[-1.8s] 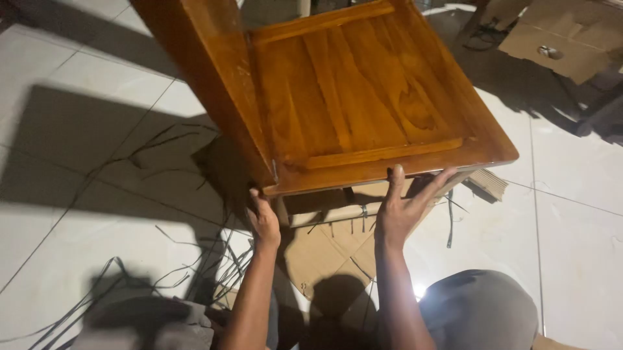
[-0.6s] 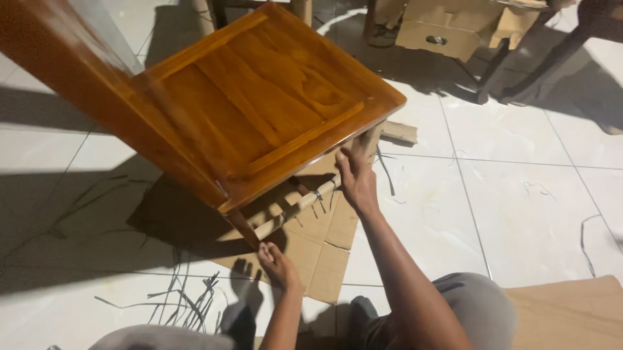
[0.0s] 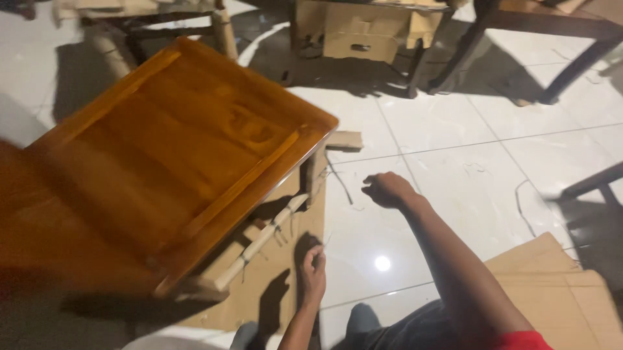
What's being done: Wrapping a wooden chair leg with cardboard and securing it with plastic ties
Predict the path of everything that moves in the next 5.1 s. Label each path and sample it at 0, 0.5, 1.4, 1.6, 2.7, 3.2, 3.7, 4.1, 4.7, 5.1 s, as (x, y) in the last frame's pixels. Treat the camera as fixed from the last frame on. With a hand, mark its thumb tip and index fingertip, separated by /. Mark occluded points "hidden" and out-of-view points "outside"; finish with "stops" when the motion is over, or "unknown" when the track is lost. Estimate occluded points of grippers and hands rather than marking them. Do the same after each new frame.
corrugated cardboard strip: (342, 141) (342, 141) (330, 123) (330, 124) (310, 249) (252, 296) (205, 287) (193, 283) (185, 283) (190, 281)
left hand: (322, 255)/(323, 249) (351, 220)/(348, 213) (347, 214)/(346, 197) (349, 214)/(347, 196) (305, 254)/(308, 240) (245, 304)/(248, 303) (210, 284)/(196, 282) (194, 289)/(201, 289) (210, 274)/(217, 295) (213, 266)/(216, 274)
right hand: (366, 190)/(367, 185) (393, 190)/(392, 187) (356, 160)/(357, 153) (357, 151)/(355, 151) (348, 277)/(361, 298) (280, 296)/(272, 259) (220, 300)/(231, 284) (196, 299)/(211, 272) (207, 301)/(205, 277) (212, 304)/(206, 278)

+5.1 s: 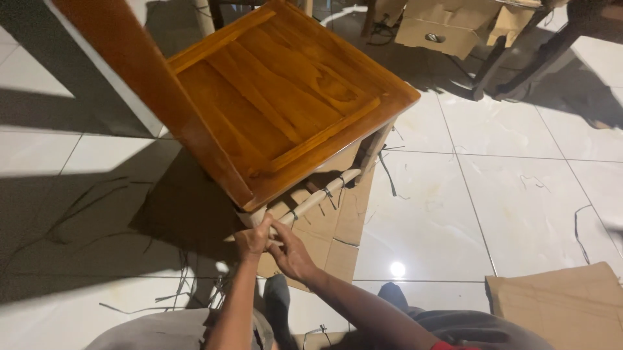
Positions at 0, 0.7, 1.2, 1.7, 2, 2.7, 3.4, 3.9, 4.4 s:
corrugated cardboard strip: (253, 220) (259, 222) (264, 226) (263, 225) (251, 229) (265, 233) stops
left hand: (270, 214)/(269, 223) (269, 209)/(260, 213) (290, 234)/(258, 241) (286, 226)/(268, 241) (275, 230)/(258, 245) (293, 259)/(256, 267) (357, 256)/(354, 232) stops
right hand: (269, 244)/(266, 221) (296, 252)/(286, 235) (337, 262)/(334, 253) (336, 273)/(336, 266) (329, 277)/(332, 272) (347, 284)/(340, 279) (370, 260)/(372, 254) (382, 209)/(386, 198) (384, 195)/(386, 185)

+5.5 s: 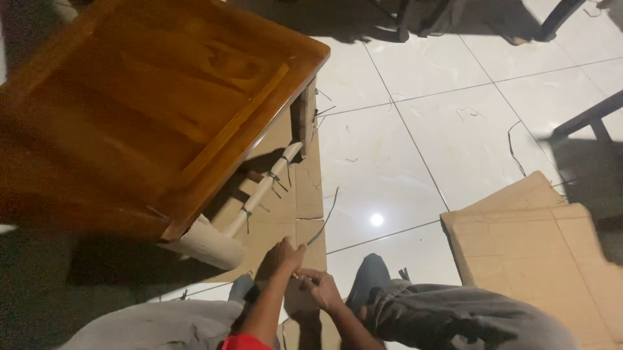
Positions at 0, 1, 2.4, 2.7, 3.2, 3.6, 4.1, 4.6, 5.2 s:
corrugated cardboard strip: (206, 245) (206, 245) (182, 236) (191, 234) (182, 237) (189, 244) (183, 243) (182, 248) (166, 250)
dark plastic tie: (321, 228) (296, 234) (223, 259) (237, 259) (208, 233) (198, 244) (201, 243) (193, 250) (187, 253)
left hand: (303, 246)/(288, 240) (277, 266)/(278, 270) (198, 232)/(179, 221) (213, 229)/(181, 218) (201, 232)/(165, 215) (165, 229)/(168, 224) (165, 231)/(167, 218) (163, 237)/(169, 224) (153, 248)/(167, 234)
right hand: (303, 280)/(298, 276) (277, 258)/(275, 244) (202, 240)/(193, 236) (219, 225)/(226, 221) (180, 224)/(176, 227) (182, 261)/(171, 237) (150, 267)/(153, 256) (169, 265)/(164, 257) (164, 262)/(161, 250)

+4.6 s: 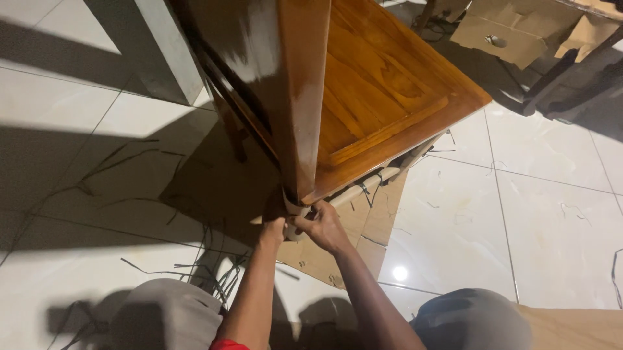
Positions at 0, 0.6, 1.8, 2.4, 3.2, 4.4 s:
left hand: (281, 195)/(286, 187) (270, 201)/(281, 195) (298, 219)/(300, 219) (300, 216)/(305, 220) (306, 224)/(306, 223) (295, 228)/(296, 220)
right hand: (298, 221)/(296, 213) (295, 217)/(294, 206) (296, 210)/(307, 209) (315, 207)/(310, 213) (305, 254)/(301, 244) (300, 217)/(302, 227)

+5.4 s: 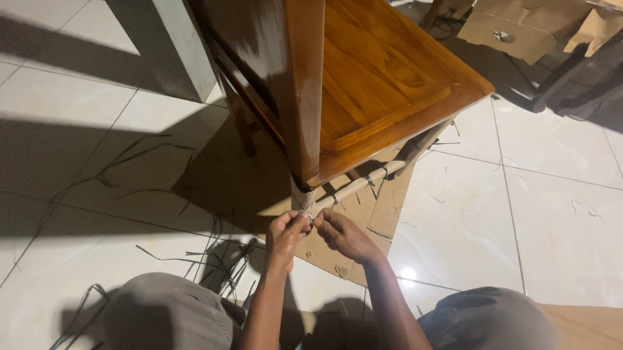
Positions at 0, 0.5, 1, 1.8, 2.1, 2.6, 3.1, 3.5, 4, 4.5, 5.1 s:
dark plastic tie: (308, 213) (306, 210) (304, 211) (301, 210) (299, 208) (302, 209) (302, 208) (301, 206) (300, 209) (301, 210) (302, 201)
left hand: (305, 216)/(307, 216) (307, 216)/(308, 216) (301, 220)/(303, 220) (298, 208)/(299, 211) (292, 206)/(299, 213) (297, 209)/(295, 215) (298, 208)/(297, 212) (294, 206)/(297, 211) (302, 217)/(305, 206) (299, 218)/(301, 215) (285, 210)/(285, 210)
right hand: (315, 220)/(319, 232) (312, 211)/(312, 218) (306, 216)/(305, 212) (301, 217)/(304, 215) (301, 220)/(302, 215) (305, 210)/(302, 216) (305, 212)/(304, 219) (305, 209)/(302, 218) (305, 211)/(307, 219) (306, 213)/(307, 220) (316, 200)/(316, 201)

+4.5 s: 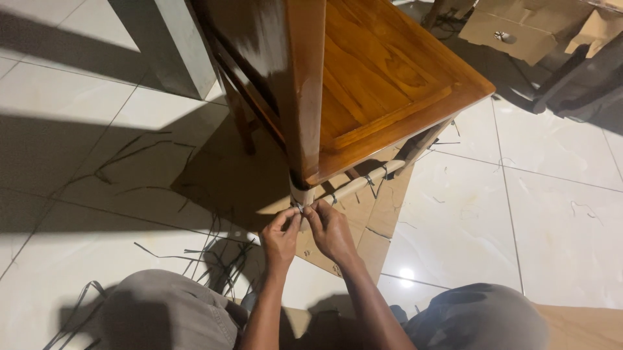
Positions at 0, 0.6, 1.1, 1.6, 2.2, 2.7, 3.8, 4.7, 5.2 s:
dark plastic tie: (301, 208) (302, 200) (310, 200) (304, 202) (308, 200) (308, 202) (314, 200) (315, 203) (315, 208)
left hand: (299, 217)/(301, 213) (285, 208)/(285, 209) (298, 220)/(309, 215) (292, 212)/(289, 209) (299, 214)/(306, 216) (305, 204)/(294, 202) (302, 200)/(302, 202) (310, 203)/(313, 201) (311, 203)/(314, 201)
right hand: (306, 211)/(307, 218) (316, 198)/(316, 199) (335, 189)/(331, 190) (328, 178)/(329, 183) (326, 176)/(324, 180) (329, 185)/(330, 188) (325, 191)/(327, 190) (318, 210)/(319, 210) (319, 206)/(316, 208)

